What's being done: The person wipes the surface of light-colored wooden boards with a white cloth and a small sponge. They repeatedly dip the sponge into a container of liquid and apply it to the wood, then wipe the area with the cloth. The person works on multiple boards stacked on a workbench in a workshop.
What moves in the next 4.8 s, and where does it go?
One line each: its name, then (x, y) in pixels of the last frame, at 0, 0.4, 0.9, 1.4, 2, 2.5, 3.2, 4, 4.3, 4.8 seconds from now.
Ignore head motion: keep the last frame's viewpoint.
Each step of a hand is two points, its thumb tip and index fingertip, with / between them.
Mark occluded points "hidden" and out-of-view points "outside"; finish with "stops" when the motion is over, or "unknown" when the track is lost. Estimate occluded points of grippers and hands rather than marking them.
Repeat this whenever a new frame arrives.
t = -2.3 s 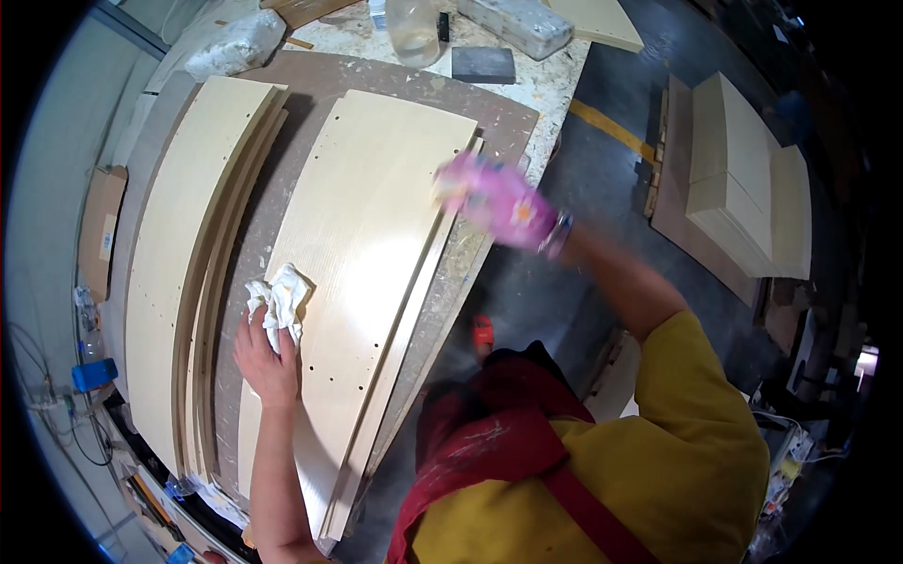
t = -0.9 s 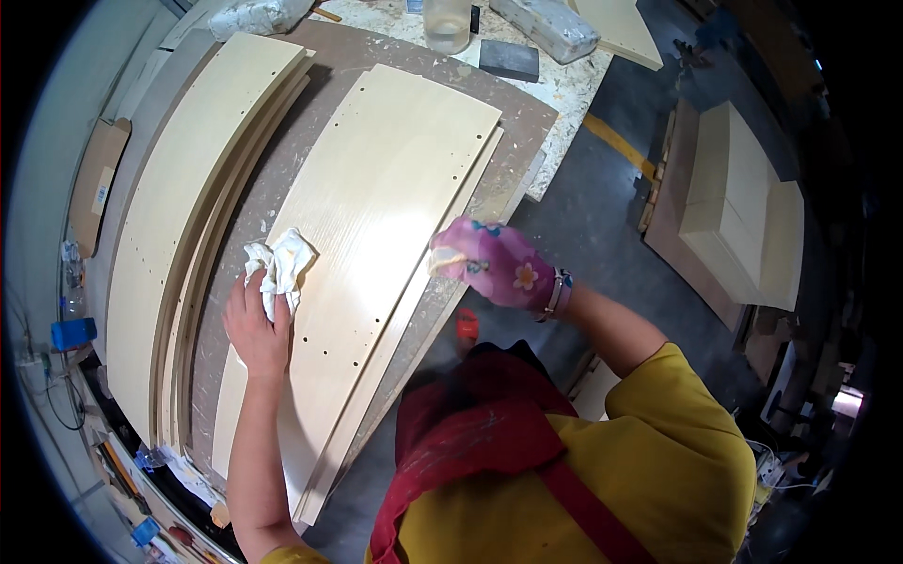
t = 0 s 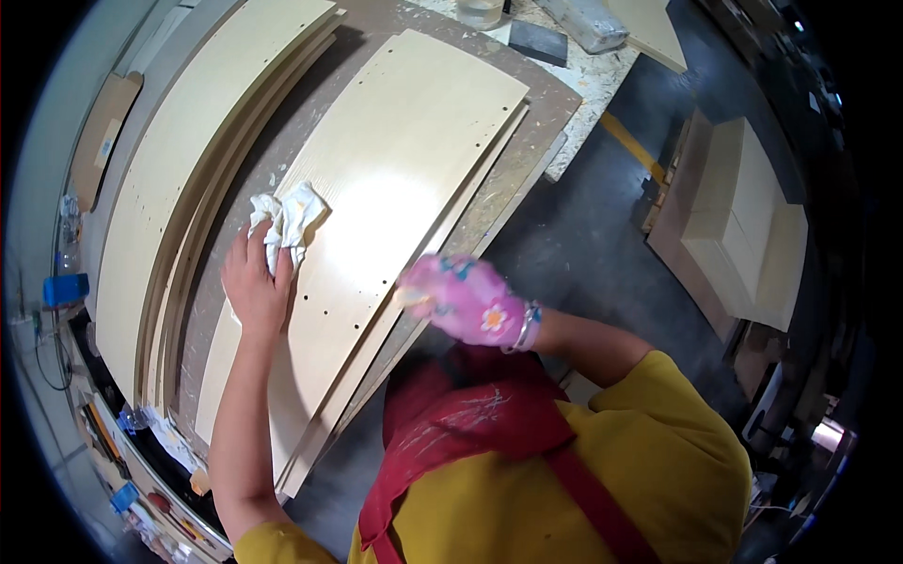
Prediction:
white cloth: (289, 220) (289, 220) (288, 218) (290, 217) (291, 215) (290, 216) (288, 218) (242, 273) (222, 342) (225, 336)
small yellow sponge: (412, 298) (420, 288) (456, 211) (443, 230) (492, 204) (464, 210) (447, 237) (458, 205) (406, 303) (375, 331)
left hand: (283, 250)/(266, 224) (285, 248)/(267, 221) (285, 247)/(268, 221) (285, 246)/(268, 221) (285, 245)/(269, 220) (285, 245)/(269, 218) (283, 247)/(265, 222) (221, 299)/(225, 271) (221, 372)/(210, 351) (224, 367)/(214, 348)
right hand: (415, 309)/(405, 282) (423, 292)/(410, 275) (457, 224)/(446, 202) (450, 248)/(430, 226) (486, 212)/(486, 187) (450, 219)/(455, 196) (438, 251)/(433, 227) (450, 220)/(452, 193) (407, 320)/(397, 293) (380, 342)/(368, 333)

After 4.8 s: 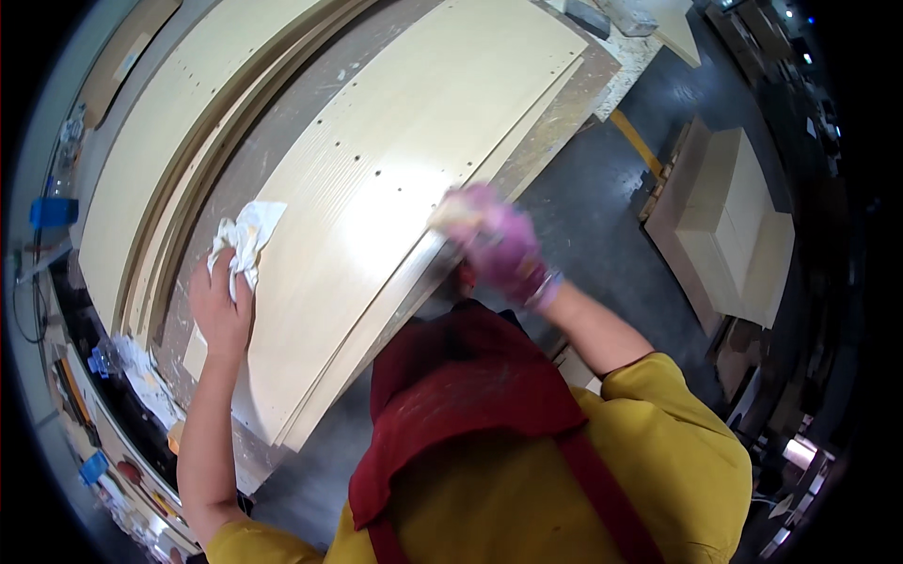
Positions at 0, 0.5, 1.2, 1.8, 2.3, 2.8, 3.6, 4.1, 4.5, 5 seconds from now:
white cloth: (246, 240) (248, 232) (247, 234) (247, 234) (250, 230) (248, 234) (226, 331) stops
small yellow sponge: (450, 216) (443, 236) (442, 236) (420, 260) (387, 302) (333, 376) (360, 345) (339, 389) (353, 327) (414, 251)
left hand: (237, 277)/(229, 252) (244, 265)/(236, 242) (241, 264)/(232, 242) (244, 261)/(234, 238) (246, 258)/(237, 235) (243, 260)/(237, 237) (238, 355)/(226, 343) stops
right hand: (453, 231)/(444, 216) (442, 250)/(433, 231) (445, 246)/(445, 220) (409, 283)/(405, 266) (388, 313)/(385, 294) (343, 381)/(331, 362) (354, 359)/(353, 341) (342, 396)/(335, 380) (355, 342)/(346, 312) (408, 262)/(414, 232)

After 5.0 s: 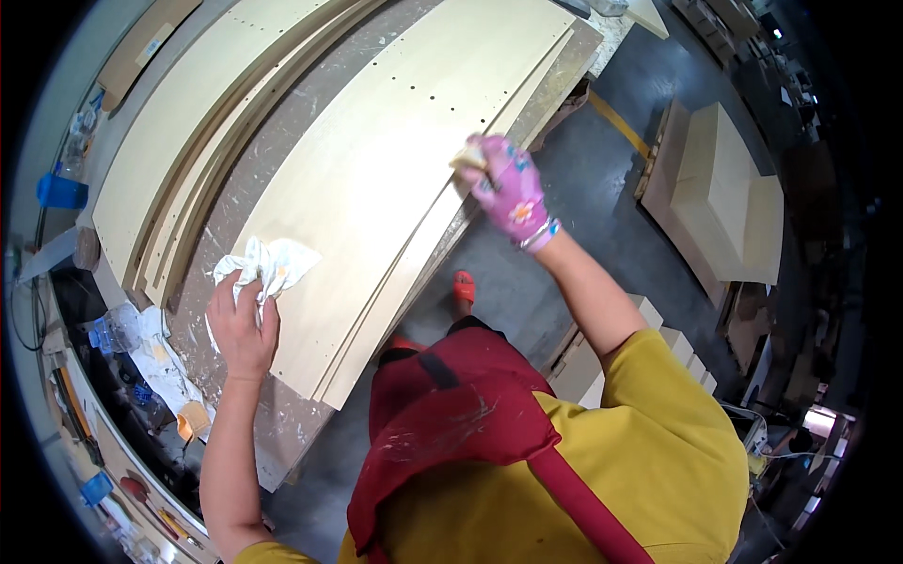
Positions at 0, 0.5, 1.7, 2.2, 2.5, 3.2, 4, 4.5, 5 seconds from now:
small yellow sponge: (468, 159) (386, 299) (419, 260) (445, 206) (403, 276) (387, 298) (360, 345) (377, 330) (385, 314)
right hand: (463, 170)/(468, 142) (388, 306)/(377, 280) (430, 265)/(411, 244) (438, 210)/(447, 172) (399, 283)/(393, 253) (384, 301)/(387, 270) (369, 364)/(349, 338) (389, 338)/(366, 307) (392, 329)/(372, 308)

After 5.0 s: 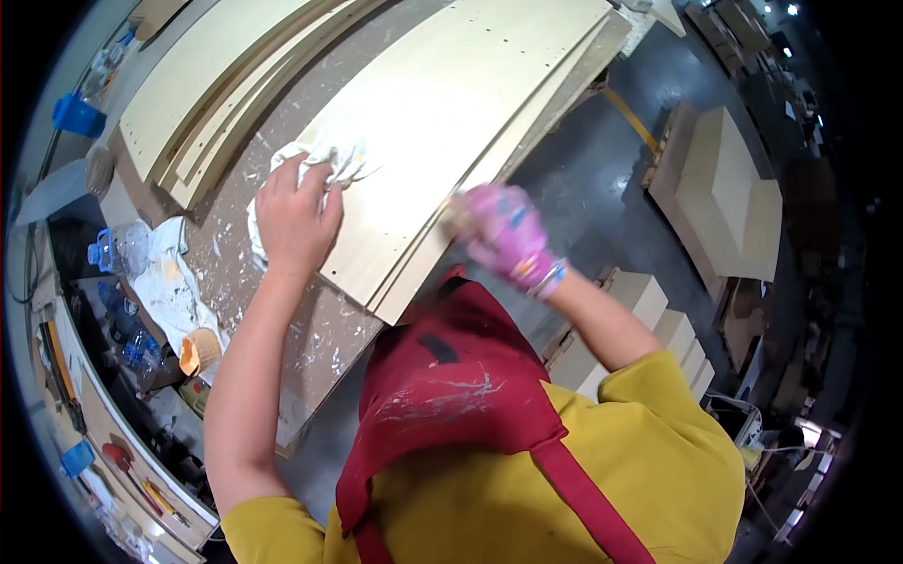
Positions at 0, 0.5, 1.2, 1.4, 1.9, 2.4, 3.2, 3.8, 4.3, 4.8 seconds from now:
white cloth: (320, 162) (315, 166) (325, 161) (326, 160) (451, 54) (549, 78) (425, 102) (428, 99) (436, 88) (502, 86)
small yellow sponge: (454, 217) (473, 174) (565, 91) (581, 118) (650, 104) (617, 31) (573, 55) (567, 51) (589, 5) (539, 9)
left hand: (333, 188)/(325, 170) (329, 190)/(322, 172) (324, 194)/(318, 175) (321, 193)/(315, 170) (441, 52)/(433, 36) (533, 98)/(546, 70) (431, 127)/(413, 110) (430, 126)/(416, 107) (435, 107)/(418, 96) (515, 105)/(516, 66)
right hand: (458, 236)/(443, 209) (482, 195)/(467, 160) (563, 88)/(572, 77) (585, 111)/(586, 102) (658, 101)/(652, 93) (623, 25)/(615, 24) (569, 56)/(567, 41) (568, 60)/(562, 42) outside (546, 1)/(533, 0)

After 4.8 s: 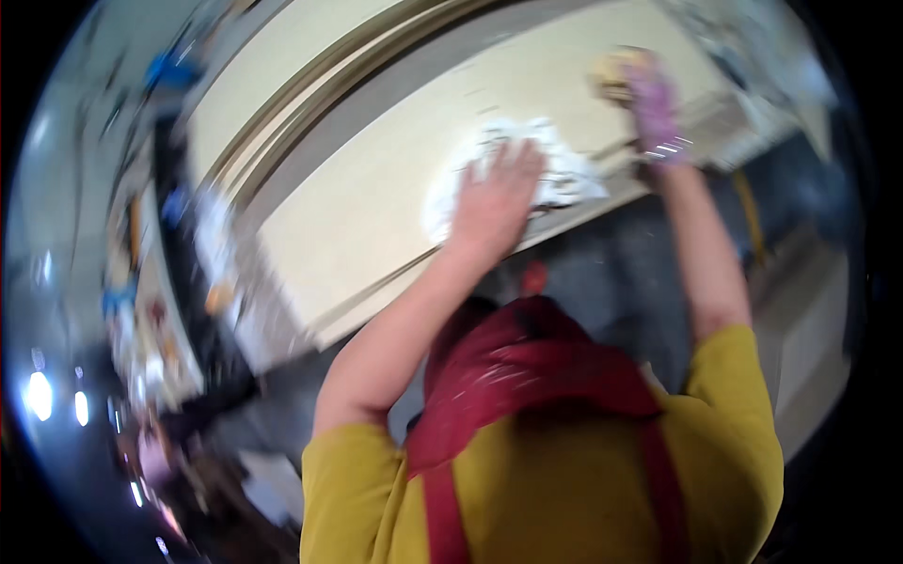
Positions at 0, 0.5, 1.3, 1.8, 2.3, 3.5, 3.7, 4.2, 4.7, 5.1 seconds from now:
white cloth: (508, 176) (284, 341) (281, 351) (283, 351) (288, 322) (277, 305) (273, 273) (281, 269) (335, 264) (341, 313)
small yellow sponge: (615, 75) (629, 67) (626, 69) (624, 69) (356, 290) (368, 307) (418, 278) (408, 290) (457, 151) (449, 159)
left hand: (518, 201)/(533, 156) (291, 363)/(277, 351) (286, 367)/(273, 359) (272, 355)/(266, 353) (300, 293)/(294, 286) (286, 272)/(286, 265) (279, 233)/(274, 209) (286, 244)/(276, 217) (367, 251)/(362, 223) (369, 314)/(368, 283)
right hand: (623, 67)/(615, 59) (628, 58)/(627, 48) (625, 59)/(627, 47) (626, 57)/(626, 49) (375, 296)/(352, 278) (369, 316)/(367, 295) (416, 272)/(418, 258) (402, 302)/(414, 277) (444, 145)/(458, 132) (438, 153)/(451, 140)

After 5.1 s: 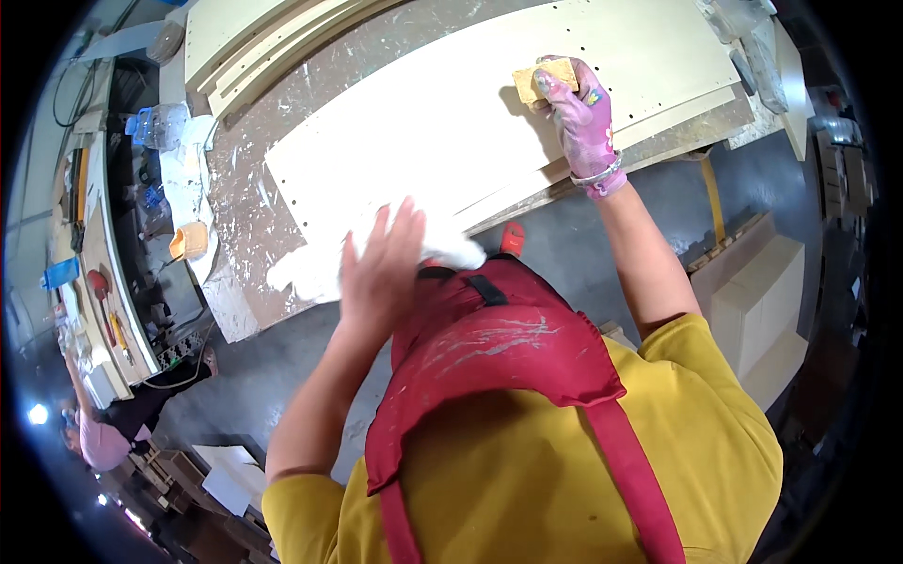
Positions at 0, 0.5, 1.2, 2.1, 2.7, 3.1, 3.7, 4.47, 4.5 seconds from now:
white cloth: (370, 254) (313, 263) (396, 231) (397, 231) (400, 217) (375, 214) (374, 217) (414, 214) (415, 214)
small yellow sponge: (543, 80) (539, 83) (321, 150) (299, 268) (270, 118) (262, 148) (261, 134) (479, 7) outside
left hand: (405, 256)/(412, 214) (327, 253)/(312, 229) (465, 168)/(449, 152) (474, 180)/(455, 152) (475, 189)/(461, 175) (443, 199)/(434, 181) (446, 206)/(438, 181) (421, 199)/(417, 183) (418, 199)/(413, 183)
right hand: (543, 71)/(541, 64) (537, 74)/(532, 63) (322, 167)/(305, 133) (303, 258)/(293, 263) (265, 125)/(265, 100) (269, 149)/(260, 134) (267, 145)/(271, 127) (473, 15)/(474, 15) (509, 0)/(513, 4)

